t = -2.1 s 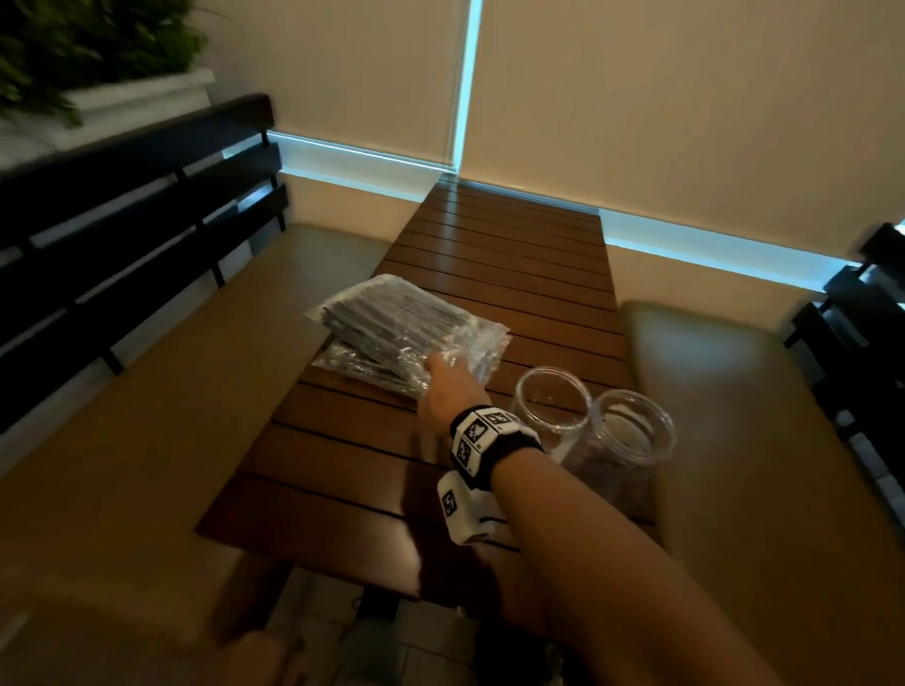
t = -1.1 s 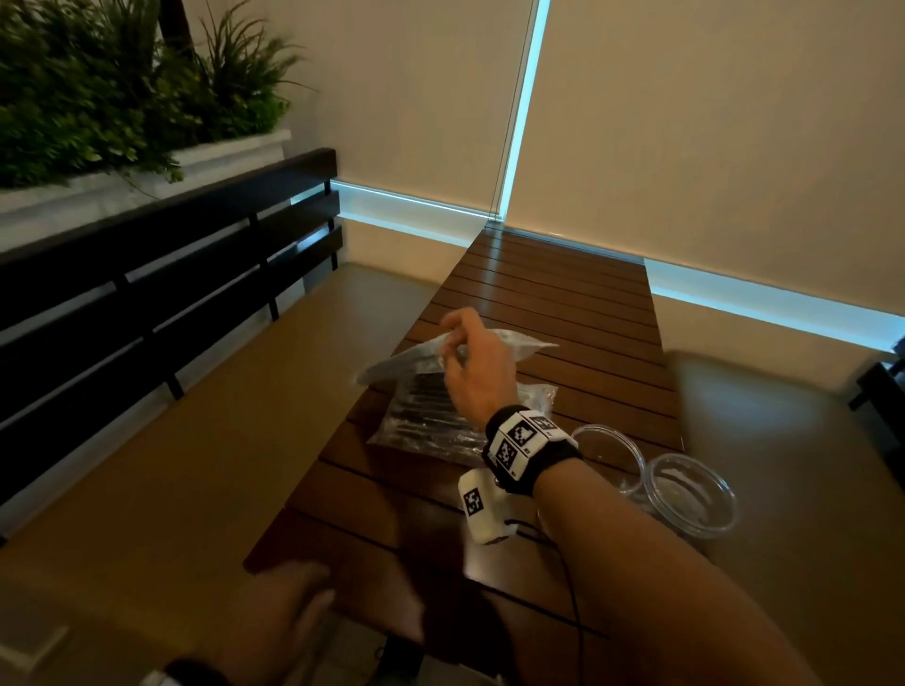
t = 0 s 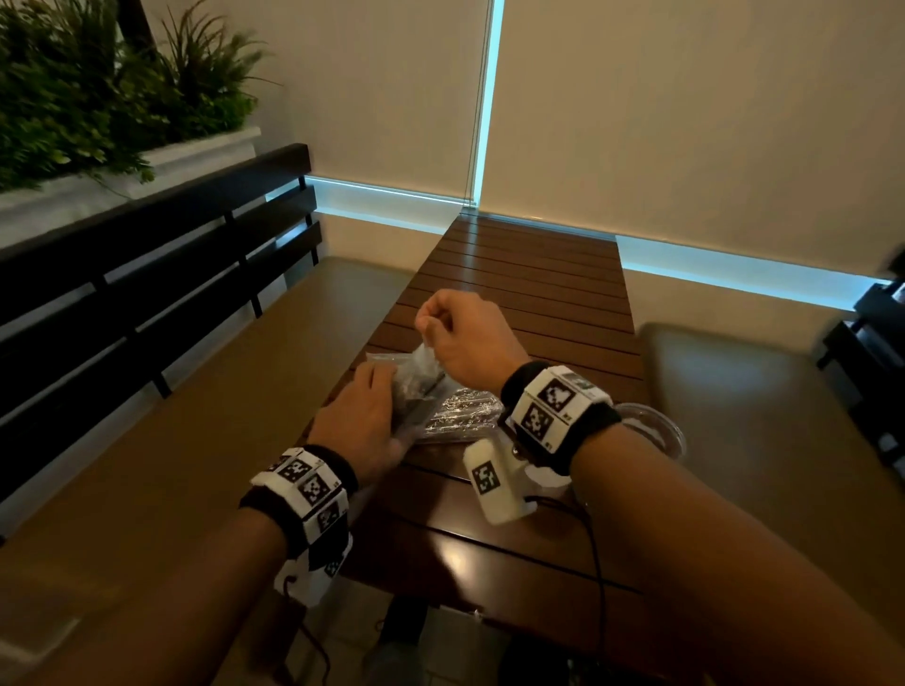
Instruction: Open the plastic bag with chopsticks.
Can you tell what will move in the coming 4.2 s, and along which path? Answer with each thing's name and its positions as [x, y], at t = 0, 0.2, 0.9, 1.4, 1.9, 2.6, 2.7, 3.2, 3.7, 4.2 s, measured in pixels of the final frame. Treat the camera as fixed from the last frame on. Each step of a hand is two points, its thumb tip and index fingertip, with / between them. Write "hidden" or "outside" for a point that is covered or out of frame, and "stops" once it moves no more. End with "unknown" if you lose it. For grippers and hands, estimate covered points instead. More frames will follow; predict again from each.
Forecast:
clear plastic bag of chopsticks: [407, 396] [396, 421] [393, 431] [389, 433] [385, 426] [377, 421] [381, 423] [399, 430] [400, 422] [412, 409]
left hand: [431, 425]/[402, 376] [452, 397]/[414, 306] [412, 316]/[394, 355] [402, 326]/[400, 347] [391, 338]/[397, 356] [382, 352]/[388, 369] [391, 350]/[390, 373] [419, 345]/[420, 366] [411, 349]/[397, 372] [408, 323]/[402, 356]
right hand: [424, 313]/[421, 324] [431, 316]/[422, 310] [419, 359]/[415, 361] [401, 363]/[402, 364] [398, 353]/[401, 361] [413, 363]/[414, 366] [412, 358]/[413, 366] [410, 347]/[410, 363] [429, 346]/[420, 355] [443, 335]/[435, 344]

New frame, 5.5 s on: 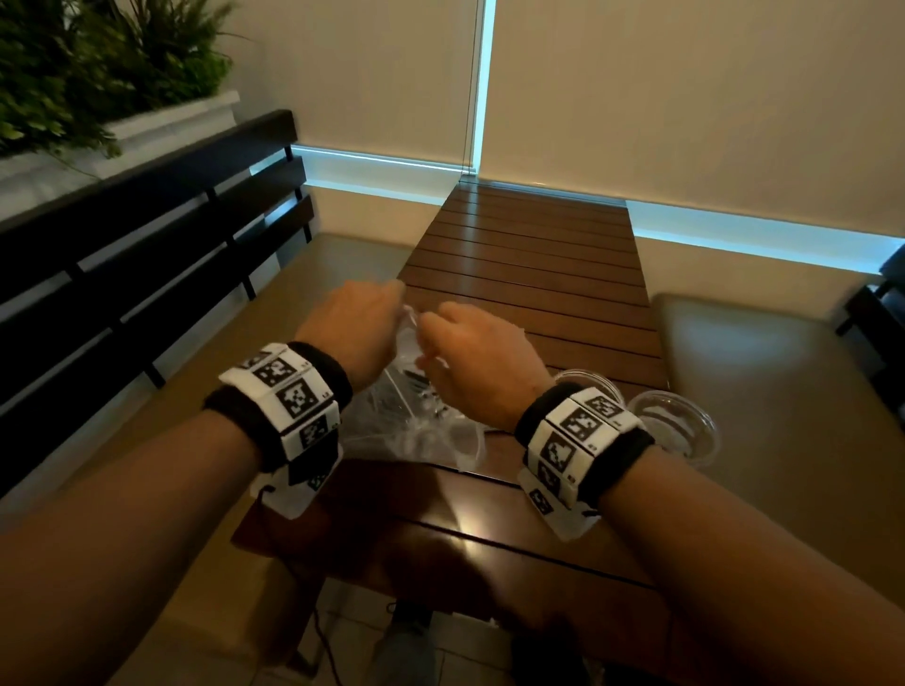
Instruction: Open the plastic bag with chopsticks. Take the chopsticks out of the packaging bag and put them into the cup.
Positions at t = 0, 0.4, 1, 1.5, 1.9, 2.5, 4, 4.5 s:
clear plastic bag of chopsticks: [403, 410] [385, 434] [401, 433] [422, 414] [468, 434] [496, 411] stops
clear plastic cup with white label: [588, 385] [588, 385] [588, 385] [588, 385] [588, 385] [588, 385] [588, 385] [615, 421]
bunch of wrapped black chopsticks: hidden hidden hidden hidden [506, 364] [562, 288] [616, 327] [586, 385]
left hand: [404, 309]/[396, 316] [433, 334]/[425, 345] [439, 351]/[434, 353] [432, 326]/[433, 338] [453, 328]/[452, 343] [496, 245]/[462, 241] [554, 361]/[546, 358] [541, 403]/[545, 407]
right hand: [421, 353]/[426, 345] [409, 414]/[413, 402] [417, 413]/[425, 413] [433, 408]/[439, 406] [520, 373]/[539, 369] [576, 341]/[594, 351] [559, 331]/[573, 356] [542, 357]/[572, 343]

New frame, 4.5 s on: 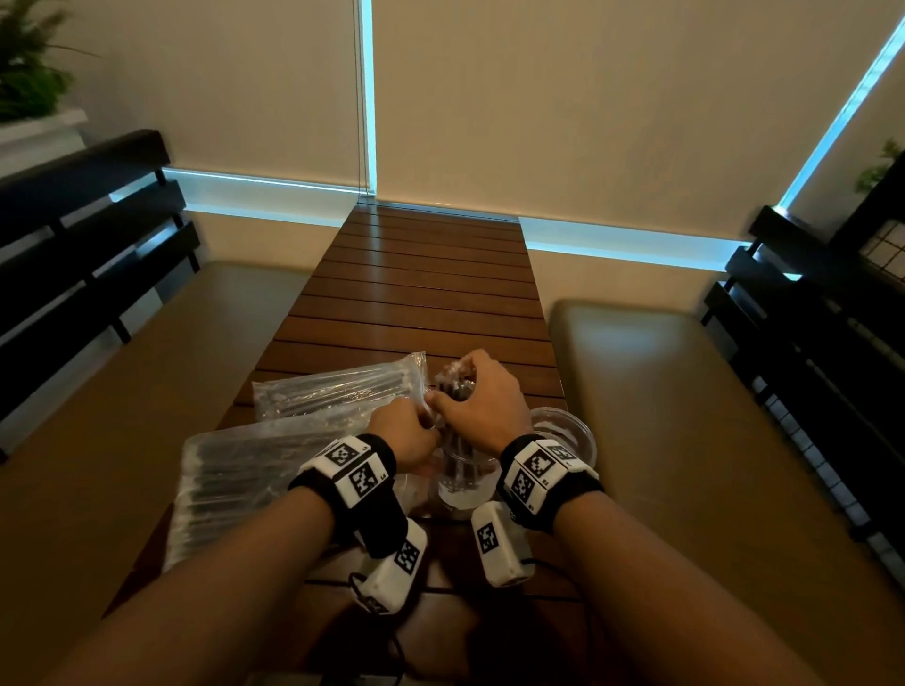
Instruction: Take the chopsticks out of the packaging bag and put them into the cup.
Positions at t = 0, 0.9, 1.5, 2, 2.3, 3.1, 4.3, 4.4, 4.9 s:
clear plastic bag of chopsticks: [269, 474] [303, 489] [274, 507] [264, 504] [292, 499] [264, 511] stops
clear plastic cup with white label: [468, 470] [457, 454] [457, 454] [457, 454] [457, 454] [457, 454] [457, 454] [471, 466] [469, 478]
bunch of wrapped black chopsticks: hidden hidden hidden hidden hidden [359, 290] [492, 301] [526, 297] [464, 410]
left hand: [434, 436]/[439, 439] [340, 395]/[344, 401] [315, 420]/[322, 421] [304, 410]/[311, 411] [321, 396]/[322, 399] [396, 345]/[403, 334] [467, 414]/[451, 346] [436, 450]/[434, 385] [449, 440]/[446, 444]
right hand: [427, 392]/[455, 374] [377, 413]/[377, 419] [326, 487]/[332, 487] [323, 476]/[322, 458] [340, 433]/[342, 433] [388, 351]/[399, 342] [492, 253]/[496, 274] [535, 244]/[537, 271] [431, 384]/[460, 390]

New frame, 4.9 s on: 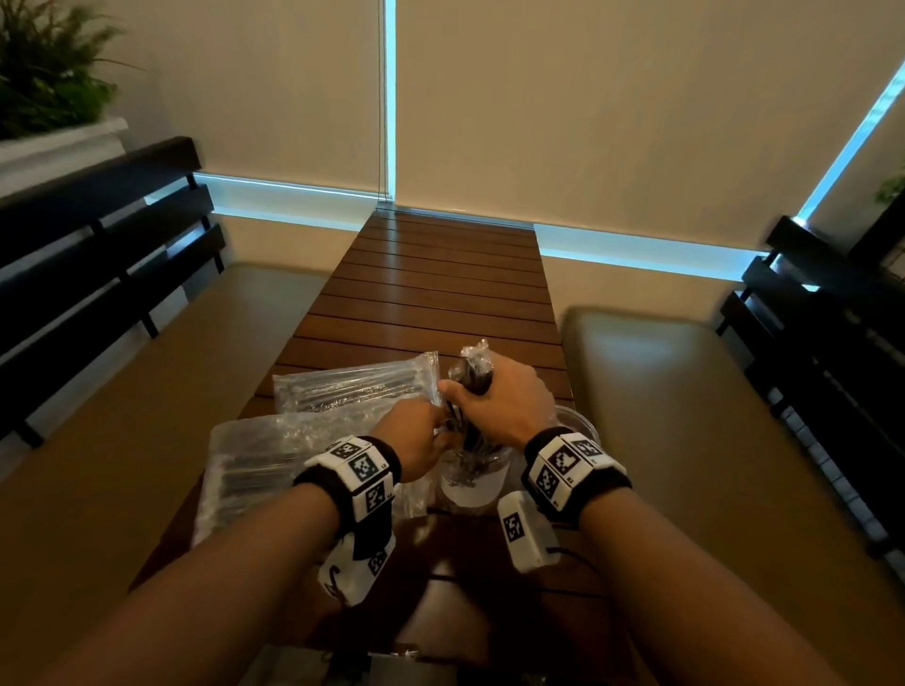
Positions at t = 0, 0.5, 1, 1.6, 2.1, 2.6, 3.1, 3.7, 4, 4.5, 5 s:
clear plastic bag of chopsticks: [283, 467] [283, 467] [283, 467] [283, 467] [295, 478] [268, 506] [292, 487] [277, 477] [264, 473] stops
clear plastic cup with white label: [475, 467] [469, 475] [472, 443] [465, 441] stops
empty clear plastic cup: [573, 431] [573, 431] [544, 464] [533, 431] [537, 417] stops
bunch of wrapped black chopsticks: [472, 403] [463, 430] [462, 407] [462, 407] [462, 407] [462, 407] [462, 407] hidden hidden hidden hidden
bunch of wrapped black chopsticks: hidden hidden hidden hidden hidden hidden hidden [438, 350] [382, 283] [397, 300] [444, 309]
left hand: [457, 431]/[454, 436] [452, 428]/[446, 414] [449, 418]/[449, 410] [427, 425]/[398, 394] [332, 396]/[336, 402] [315, 421]/[340, 417] [315, 400]/[334, 399] [347, 421]/[355, 418] [460, 341]/[457, 337] [398, 338]/[373, 362] [428, 331]/[434, 334]
right hand: [441, 377]/[470, 384] [450, 378]/[452, 362] [509, 425]/[522, 408] [526, 366]/[524, 350] [369, 428]/[362, 442] [345, 510]/[339, 498] [329, 472]/[331, 464] [471, 335]/[489, 342] [442, 334]/[448, 326] [455, 253]/[457, 244] [398, 298]/[408, 287]

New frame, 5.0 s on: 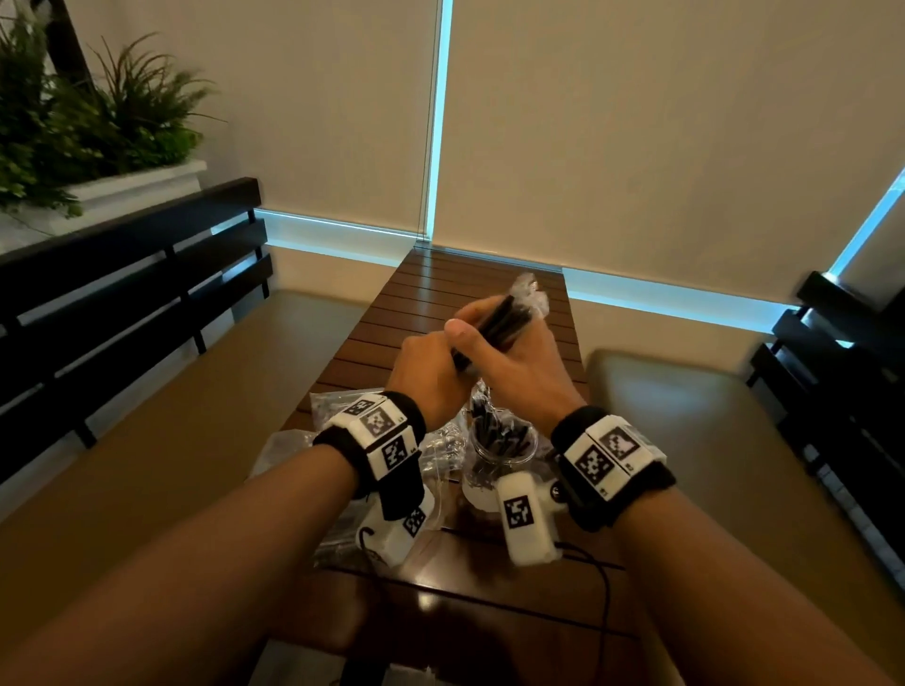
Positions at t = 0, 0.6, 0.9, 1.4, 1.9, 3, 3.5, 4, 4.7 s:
clear plastic bag of chopsticks: [346, 509] [346, 509] [346, 509] [346, 509] [346, 509] [309, 469] [338, 487] [326, 485] [325, 475]
clear plastic cup with white label: [495, 464] [501, 469] [497, 471] [486, 483] [487, 478] stops
bunch of wrapped black chopsticks: [488, 334] [572, 347] [523, 390] [514, 414] [488, 433] hidden hidden hidden hidden
left hand: [471, 354]/[476, 356] [497, 468]/[490, 434] [493, 446]/[482, 452] [467, 437]/[473, 432] [463, 444]/[466, 438] [402, 428]/[402, 424] [386, 415]/[396, 415] [380, 415]/[389, 415] [405, 422]/[397, 422]
right hand: [452, 321]/[460, 312] [591, 292]/[588, 319] [500, 370]/[517, 386] [495, 398]/[509, 415] [476, 383]/[471, 358] [427, 410]/[434, 426] [382, 496]/[376, 476] [383, 483]/[382, 458] [517, 370]/[541, 374]

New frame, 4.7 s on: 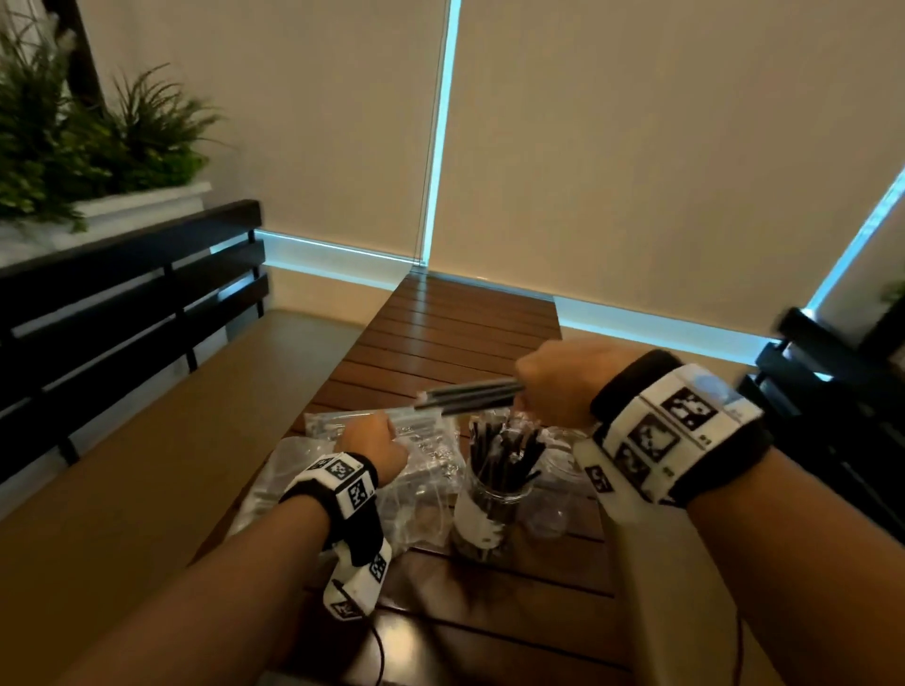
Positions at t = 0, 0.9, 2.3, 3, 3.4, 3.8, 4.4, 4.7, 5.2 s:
clear plastic bag of chopsticks: [325, 495] [367, 478] [367, 478] [367, 478] [367, 478] [394, 477] [277, 492] [282, 501] [324, 529]
bunch of wrapped black chopsticks: [488, 393] [451, 386] [532, 416] [488, 459] hidden hidden hidden hidden hidden
left hand: [402, 444]/[394, 444] [451, 404]/[423, 426] [481, 483]/[473, 489] [474, 484]/[475, 484] [463, 493]/[436, 441] [386, 446]/[391, 452] [377, 458]/[386, 453] [368, 460]/[374, 456] [381, 460]/[379, 469]
right hand: [513, 395]/[536, 399] [479, 304]/[471, 328] [517, 396]/[530, 419] [480, 424]/[480, 426] [479, 408]/[479, 404] [421, 492]/[419, 496] [381, 546]/[380, 531] [368, 517]/[375, 505] [464, 435]/[469, 427]

